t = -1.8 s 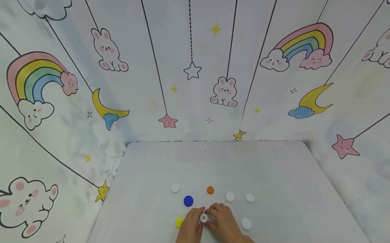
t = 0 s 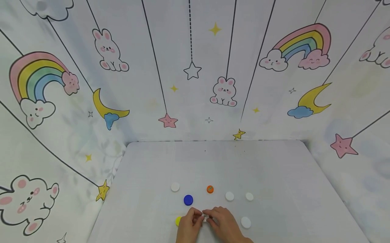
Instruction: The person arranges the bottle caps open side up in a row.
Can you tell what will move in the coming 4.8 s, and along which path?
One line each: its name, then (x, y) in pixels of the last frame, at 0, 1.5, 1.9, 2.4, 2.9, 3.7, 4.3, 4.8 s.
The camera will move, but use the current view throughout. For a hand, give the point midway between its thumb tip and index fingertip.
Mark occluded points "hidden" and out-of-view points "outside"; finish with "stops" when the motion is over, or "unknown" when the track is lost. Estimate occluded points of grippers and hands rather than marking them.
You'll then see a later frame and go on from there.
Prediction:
left hand: (204, 216) (204, 219) (204, 219) (204, 221) (203, 223) (204, 222) (209, 218) (216, 217)
right hand: (206, 218) (206, 218) (205, 218) (205, 221) (205, 222) (205, 222) (210, 216) (221, 214)

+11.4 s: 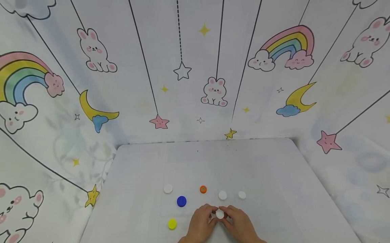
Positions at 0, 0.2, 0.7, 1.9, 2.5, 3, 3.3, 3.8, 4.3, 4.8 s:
left hand: (220, 215) (220, 215) (220, 216) (219, 219) (219, 218) (223, 216) (227, 215) (231, 214) (238, 217) (239, 219)
right hand: (221, 216) (221, 216) (221, 217) (221, 219) (221, 218) (224, 216) (227, 214) (237, 216) (246, 220) (245, 220)

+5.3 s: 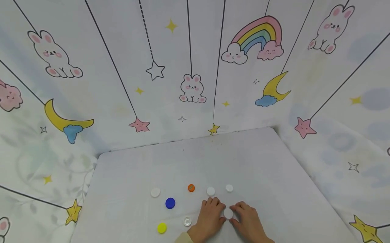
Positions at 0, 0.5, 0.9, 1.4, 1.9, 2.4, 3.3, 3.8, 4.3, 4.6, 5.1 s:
plain white bottle cap: (228, 213) (227, 213) (227, 211) (227, 209) (227, 207) (227, 205) (227, 207) stops
left hand: (227, 214) (227, 215) (226, 213) (226, 210) (227, 208) (226, 206) (225, 208) (224, 208) (224, 206) (225, 205) (226, 210)

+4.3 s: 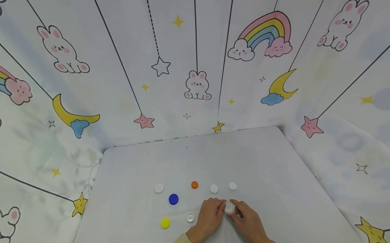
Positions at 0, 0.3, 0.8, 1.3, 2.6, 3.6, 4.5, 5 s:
left hand: (227, 204) (228, 203) (230, 208) (229, 208) (229, 211) (230, 209) (231, 190) (232, 188)
right hand: (231, 210) (232, 210) (233, 209) (232, 210) (233, 213) (234, 211) (236, 193) (237, 189)

